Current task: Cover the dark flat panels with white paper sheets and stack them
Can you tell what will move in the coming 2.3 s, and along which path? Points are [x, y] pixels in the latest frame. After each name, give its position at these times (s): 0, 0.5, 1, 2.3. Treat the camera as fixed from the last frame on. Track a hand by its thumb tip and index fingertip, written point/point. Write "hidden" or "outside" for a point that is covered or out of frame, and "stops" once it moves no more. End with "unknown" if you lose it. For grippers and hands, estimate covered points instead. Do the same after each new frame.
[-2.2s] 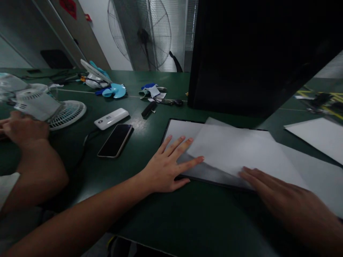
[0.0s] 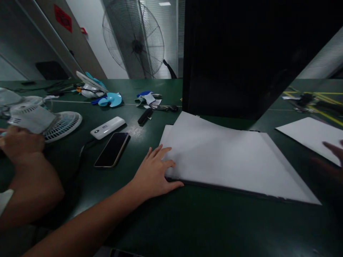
dark flat panel: [225, 188] [225, 188] [225, 188] [207, 181]
white paper sheet: hidden hidden [249, 162] [235, 156]
left hand: [180, 186]/[175, 168] [181, 185]/[178, 160] [181, 185]/[176, 145] [186, 184]/[187, 166]

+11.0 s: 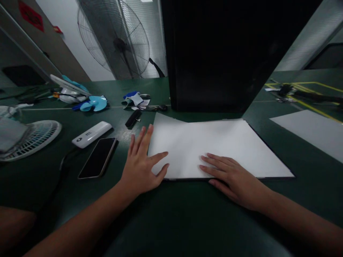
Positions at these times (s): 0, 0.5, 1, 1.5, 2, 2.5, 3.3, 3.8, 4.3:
dark flat panel: [209, 179] [209, 179] [209, 179] [209, 179] [209, 179] [202, 190] [240, 191] [282, 249] outside
white paper sheet: [316, 131] [288, 135] [258, 140] [227, 145] [201, 144] [222, 172] hidden hidden outside
left hand: [167, 167]/[168, 157] [171, 183]/[170, 165] [171, 183]/[174, 158] [173, 185]/[171, 161] [175, 188]/[171, 160] [184, 194]/[170, 160] [177, 168]/[182, 161] [210, 187]/[205, 182] [285, 162]/[294, 159]

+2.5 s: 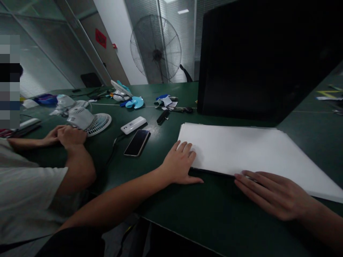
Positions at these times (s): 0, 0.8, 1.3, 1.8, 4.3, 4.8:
dark flat panel: [222, 174] [258, 173] [292, 225] outside hidden hidden
white paper sheet: [241, 151] [341, 158] hidden outside hidden hidden
dark flat panel: hidden hidden hidden hidden [253, 153] [243, 150]
translucent grayish sheet: hidden hidden hidden hidden [237, 150] [229, 146]
translucent white sheet: hidden hidden hidden hidden outside [302, 147]
left hand: [203, 183]/[193, 154] [200, 158]/[206, 154] [229, 179]/[225, 176] [324, 178]/[339, 178] [205, 179]/[212, 160] [197, 171]/[205, 154]
right hand: [254, 190]/[239, 185] [269, 180]/[248, 170] unknown

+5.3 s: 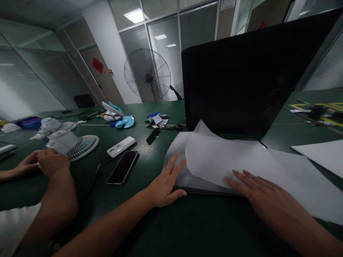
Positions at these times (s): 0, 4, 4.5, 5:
translucent white sheet: [252, 166] [264, 203] stops
white paper sheet: [324, 156] [224, 165] [229, 168] [229, 165]
left hand: [188, 194]/[185, 160] [181, 176]/[175, 160] [194, 200]/[188, 171] [191, 196]/[189, 170]

